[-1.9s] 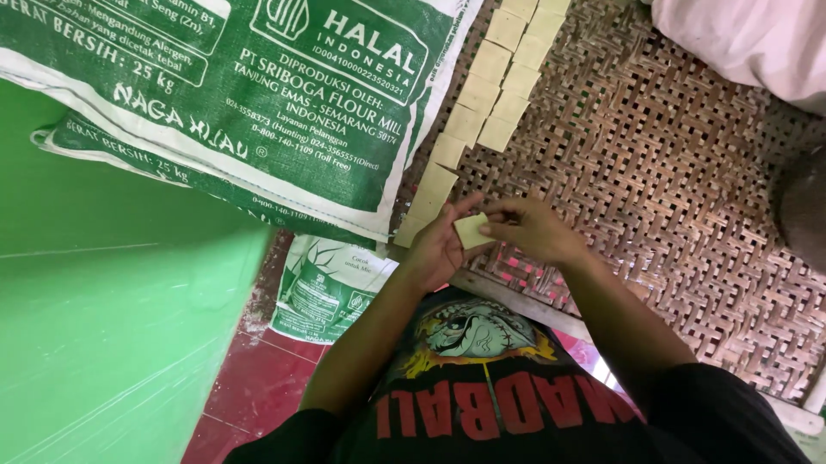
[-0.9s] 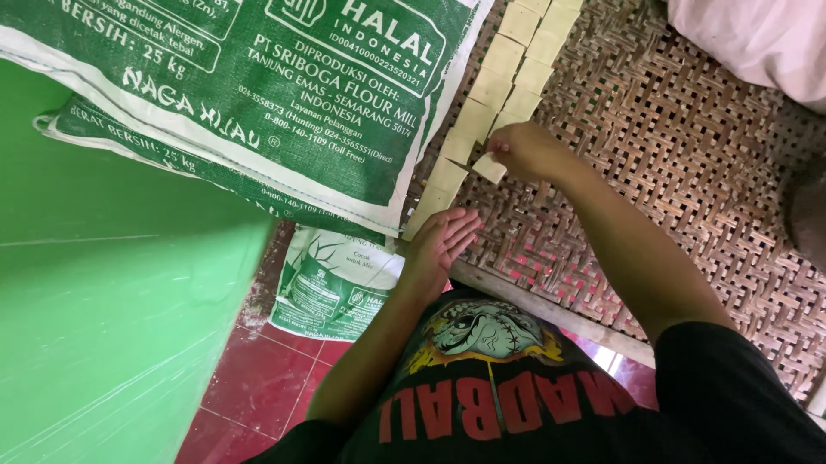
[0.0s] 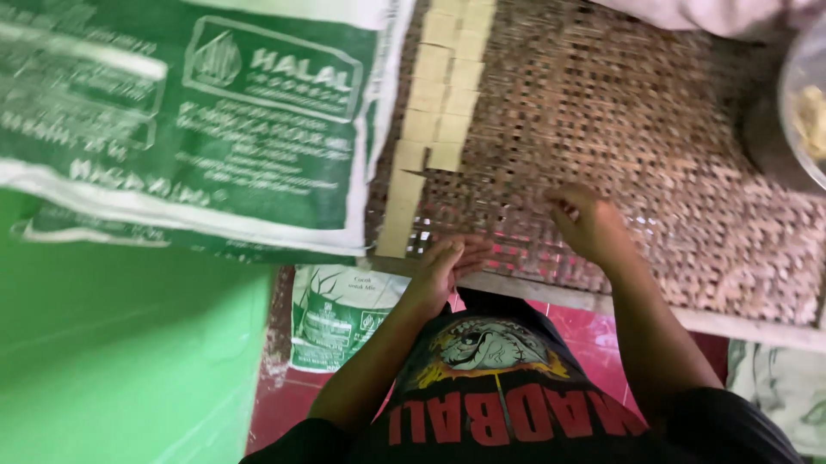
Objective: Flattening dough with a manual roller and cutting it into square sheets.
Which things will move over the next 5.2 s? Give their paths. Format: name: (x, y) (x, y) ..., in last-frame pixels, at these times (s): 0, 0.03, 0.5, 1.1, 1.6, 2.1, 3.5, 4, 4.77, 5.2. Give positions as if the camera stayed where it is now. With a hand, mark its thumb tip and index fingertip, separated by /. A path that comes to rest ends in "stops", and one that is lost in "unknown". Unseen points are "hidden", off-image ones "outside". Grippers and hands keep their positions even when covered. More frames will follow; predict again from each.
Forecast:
left hand: (459, 243)/(480, 241) (471, 247)/(492, 246) (614, 280)/(622, 284) outside outside outside outside outside outside outside
right hand: (552, 211)/(547, 197) (564, 221)/(560, 207) (681, 320)/(680, 309) outside outside outside outside outside outside outside

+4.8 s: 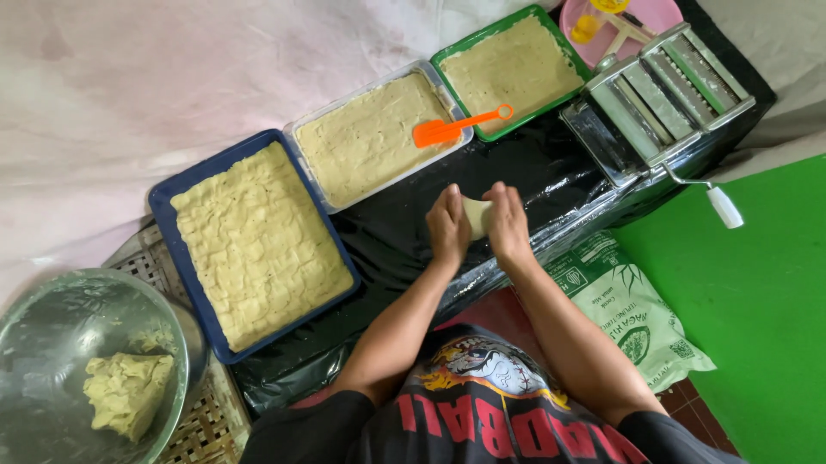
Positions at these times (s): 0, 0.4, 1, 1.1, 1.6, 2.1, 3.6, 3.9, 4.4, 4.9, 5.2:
piece of pale dough: (476, 217) (492, 215) (492, 223) (498, 221) (484, 234) (485, 228) (485, 235) (493, 235) (506, 239) (625, 162) (660, 144)
pasta roller crank with white handle: (724, 206) (724, 206) (724, 206) (724, 206) (724, 206) (724, 206) (724, 206) (724, 206) (724, 206) (724, 206) (732, 252)
left hand: (458, 187)/(466, 200) (476, 197)/(474, 186) (482, 193)/(483, 193) (484, 195)/(481, 182) (485, 190)/(480, 206) (474, 195)/(468, 213) (483, 200)/(474, 219) (492, 208)/(491, 208) (499, 246)/(500, 224) (609, 160)/(631, 140) (640, 136)/(674, 130)
right hand: (513, 181)/(493, 199) (518, 167)/(501, 194) (507, 178)/(501, 202) (525, 172)/(510, 203) (498, 185)/(498, 201) (520, 188)/(500, 214) (508, 198)/(498, 219) (516, 190)/(505, 224) (523, 233)/(526, 231) (682, 246)/(692, 244) (692, 265)/(709, 245)

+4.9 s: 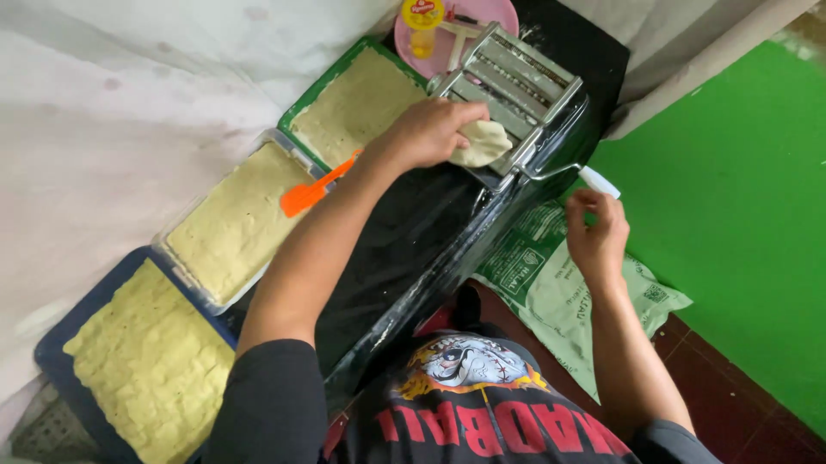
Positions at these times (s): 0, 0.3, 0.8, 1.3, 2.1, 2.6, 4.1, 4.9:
piece of pale dough: (481, 143) (509, 115) (503, 117) (515, 113) (484, 117) (489, 137) (455, 179) (448, 194)
pasta roller crank with white handle: (599, 182) (602, 195) (595, 199) (542, 271) (540, 230) (627, 207) (552, 238) (654, 168)
left hand: (469, 145)/(480, 121) (491, 112)/(518, 97) (496, 102)/(518, 95) (507, 102)/(521, 92) (439, 149)/(450, 155) (456, 171)/(455, 162) (401, 199)/(423, 194) (387, 217)/(408, 214)
right hand: (572, 199)/(580, 194) (599, 209)/(607, 184) (585, 199)/(595, 193) (524, 270)/(544, 274) (527, 229)/(544, 233) (597, 199)/(622, 197) (539, 237)/(552, 243) (634, 164)/(655, 170)

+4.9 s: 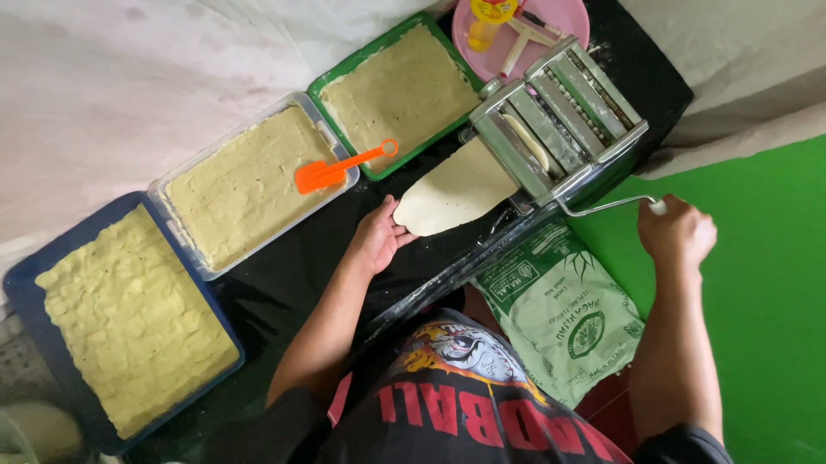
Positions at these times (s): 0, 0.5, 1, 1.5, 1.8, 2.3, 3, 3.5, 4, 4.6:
piece of pale dough: (454, 189) (433, 188) (429, 191) (423, 191) (457, 179) (368, 237) (355, 250) (359, 258) (354, 266) (364, 259)
pasta roller crank with white handle: (661, 208) (539, 272) (667, 224) (534, 280) (543, 263) stops
left hand: (390, 198)/(411, 200) (464, 150)/(493, 152) (470, 136)/(511, 139) (473, 134)/(495, 139) (437, 187)/(440, 175) (312, 269)/(318, 257) (287, 294)/(288, 291) (304, 309)/(292, 293) (322, 326)/(308, 310) (333, 339)/(325, 331)
right hand: (642, 200)/(661, 210) (526, 272)/(539, 274) (642, 211)/(667, 220) (514, 283)/(525, 285) (543, 265)/(557, 247) (490, 256)/(496, 242) (430, 203)/(430, 186) (419, 201)/(424, 186) (414, 210)/(418, 200) (422, 215)/(427, 205)

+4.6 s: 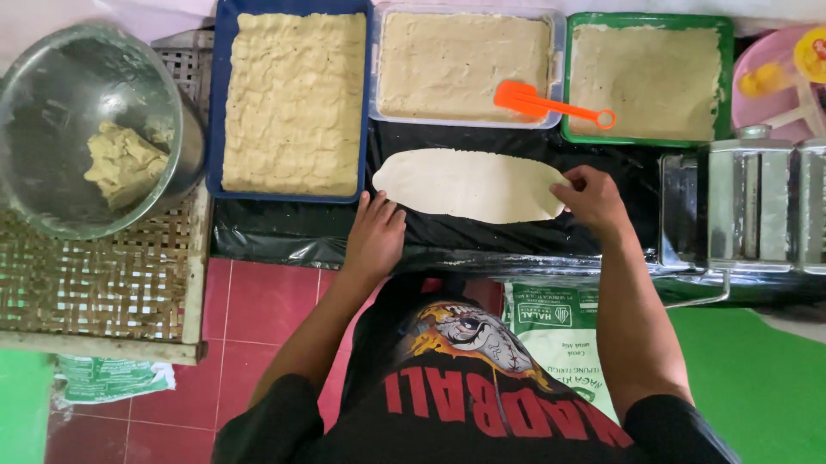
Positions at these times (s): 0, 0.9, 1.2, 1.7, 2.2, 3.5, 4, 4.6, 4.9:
piece of pale dough: (471, 184) (440, 179) (442, 171) (459, 164) (460, 174) (430, 155) (429, 172) (431, 161) (470, 164)
left hand: (401, 226)/(399, 214) (449, 243)/(451, 214) (468, 222)/(465, 180) (463, 177)/(464, 166) (516, 144)/(499, 138) (415, 174)/(428, 134) (447, 143)/(464, 137) (453, 130)/(461, 138) (485, 137)/(493, 142)
right hand: (554, 189)/(562, 184) (516, 169)/(522, 162) (487, 194)/(500, 159) (499, 195)/(519, 196) (483, 176)/(490, 173) (432, 158)/(458, 129) (445, 170)/(465, 165) (455, 164)/(464, 159) (492, 164)/(503, 158)

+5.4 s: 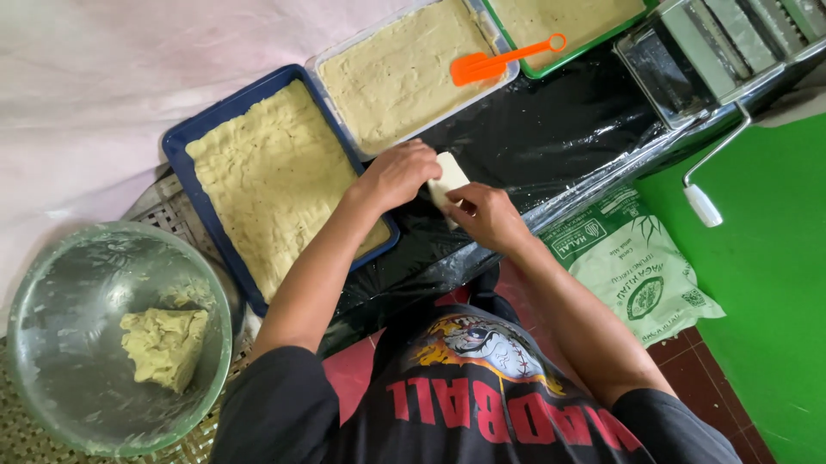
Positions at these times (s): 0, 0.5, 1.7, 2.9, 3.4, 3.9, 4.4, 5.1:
piece of pale dough: (448, 184) (430, 195) (512, 248) (737, 70) (745, 67) (740, 68) (733, 73) (716, 83)
pasta roller crank with white handle: (702, 205) (702, 205) (702, 205) (702, 205) (702, 205) (702, 205) (671, 247) outside
left hand: (418, 174)/(431, 180) (414, 189)/(413, 187) (492, 249)/(524, 221) (740, 62)/(751, 53) (749, 54)/(756, 49) (760, 51)/(775, 42) (773, 55)/(794, 40) (616, 87)/(646, 97)
right hand: (455, 205)/(455, 191) (430, 204)/(445, 163) (515, 233)/(505, 209) (780, 99)/(780, 104) (794, 89)/(793, 94) (797, 138)/(803, 129) (637, 246)/(649, 254) (809, 200)/(825, 219)

